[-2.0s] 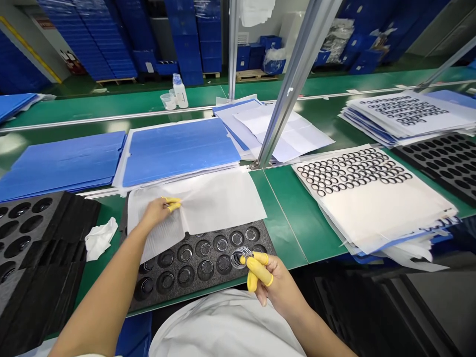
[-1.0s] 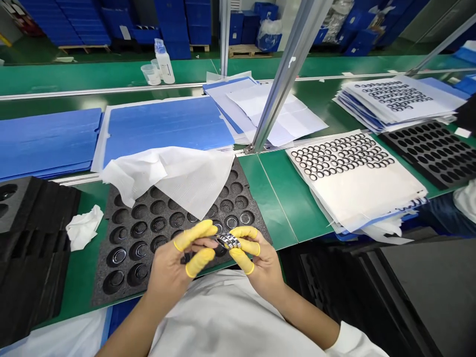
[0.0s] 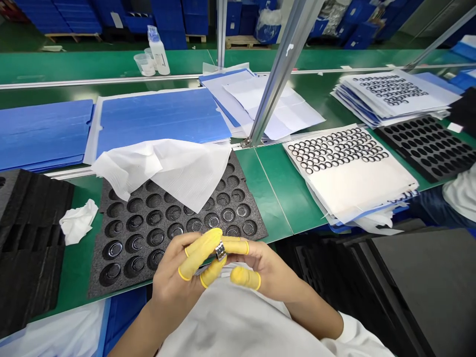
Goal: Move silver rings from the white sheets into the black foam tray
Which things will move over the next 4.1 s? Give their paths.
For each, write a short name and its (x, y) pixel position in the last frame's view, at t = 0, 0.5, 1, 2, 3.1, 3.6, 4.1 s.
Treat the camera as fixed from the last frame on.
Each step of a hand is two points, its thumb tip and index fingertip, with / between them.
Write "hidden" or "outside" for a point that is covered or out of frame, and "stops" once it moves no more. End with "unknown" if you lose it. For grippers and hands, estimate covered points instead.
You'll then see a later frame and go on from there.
silver ring: (219, 252) (220, 251) (218, 259) (219, 254) (196, 232) (191, 228) (184, 177)
silver ring: (222, 250) (226, 249) (224, 258) (223, 252) (218, 232) (209, 227) (194, 231)
left hand: (216, 257)/(218, 242) (219, 275)/(212, 229) (220, 268)/(220, 239) (217, 262)/(220, 241) (191, 240)/(191, 239) (183, 233)/(192, 238) (174, 167)/(177, 171)
right hand: (230, 282)/(205, 258) (219, 267)/(205, 265) (216, 266)/(199, 264) (218, 268)/(210, 261) (224, 233)/(222, 239) (215, 228)/(214, 232) (195, 232)/(199, 234)

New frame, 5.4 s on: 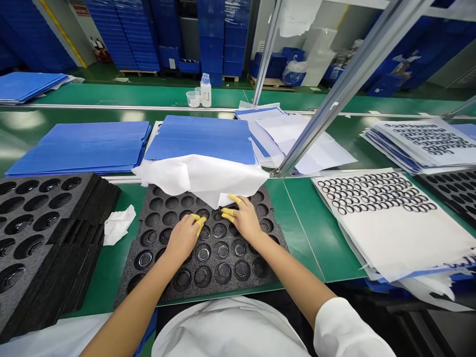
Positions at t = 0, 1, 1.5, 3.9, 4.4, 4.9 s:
thin white cover sheet: (205, 178) (206, 189) (208, 187) hidden hidden hidden
left hand: (200, 223)/(207, 221) (225, 256)/(226, 263) (189, 217)/(190, 219) unknown
right hand: (222, 214)/(219, 213) (243, 261)/(232, 267) (250, 203)/(257, 191) (248, 157)/(253, 155) (250, 158)/(255, 157) (241, 153)/(242, 154)

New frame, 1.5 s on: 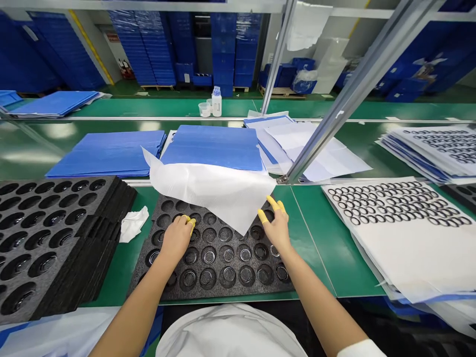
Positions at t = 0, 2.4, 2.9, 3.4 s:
right hand: (256, 209)/(263, 198) (254, 164)/(260, 162) (256, 165)/(262, 164) (247, 160)/(249, 161)

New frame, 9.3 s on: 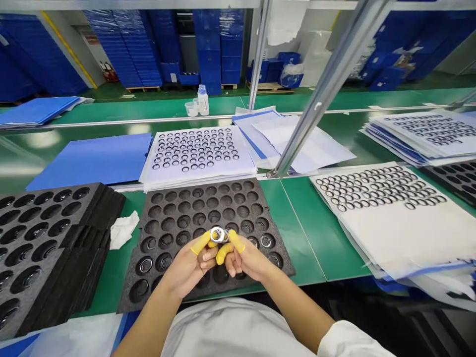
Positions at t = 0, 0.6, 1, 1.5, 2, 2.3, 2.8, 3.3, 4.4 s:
stack of silver rings: (219, 235) (241, 282) (249, 275) (249, 269) (247, 280) (248, 287) (247, 288) (247, 284) (243, 289)
left hand: (212, 232)/(213, 242) (239, 283)/(238, 293) (245, 277)/(242, 288) (227, 276)/(226, 260) (231, 299)/(229, 253) (243, 311)/(247, 264) (247, 301)/(254, 271) (247, 306)/(247, 262) (246, 302)/(252, 274)
right hand: (221, 227)/(213, 245) (252, 267)/(246, 274) (246, 283)/(240, 277) (235, 275)/(240, 278) (257, 252)/(222, 280) (255, 262)/(222, 294) (253, 255)/(228, 305) unknown

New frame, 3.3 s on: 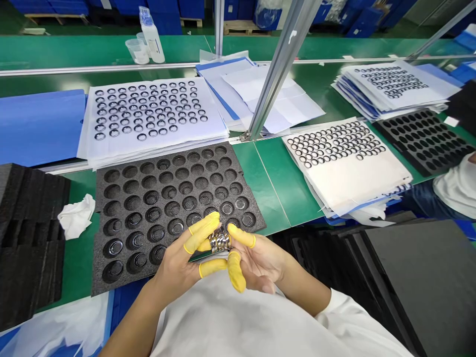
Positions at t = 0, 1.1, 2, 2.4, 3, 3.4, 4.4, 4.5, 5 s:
stack of silver rings: (219, 242) (216, 247) (213, 249) (213, 246) (211, 247) (211, 248) (214, 254) (213, 255) (211, 260)
left hand: (222, 259)/(218, 223) (220, 257)/(223, 233) (217, 258)/(220, 231) (216, 255)/(217, 228) (215, 256)/(216, 229) (215, 256)/(217, 231) (215, 265)/(216, 253) (215, 266)/(219, 249) (213, 271)/(214, 244)

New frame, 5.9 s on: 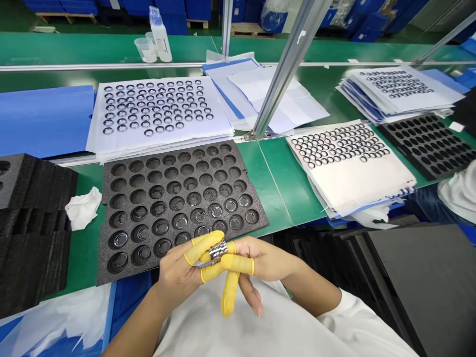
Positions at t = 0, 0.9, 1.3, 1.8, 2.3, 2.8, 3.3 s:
left hand: (223, 260)/(222, 237) (215, 262)/(215, 237) (212, 261)/(207, 237) (213, 261)/(215, 235) (215, 269)/(222, 228) (220, 263)/(225, 237) (221, 262)/(221, 234)
right hand: (222, 256)/(206, 277) (216, 254)/(207, 275) (215, 261)/(198, 274) (217, 258)/(197, 272) (221, 268)/(204, 281) (214, 266)/(217, 270) (224, 289)/(206, 286)

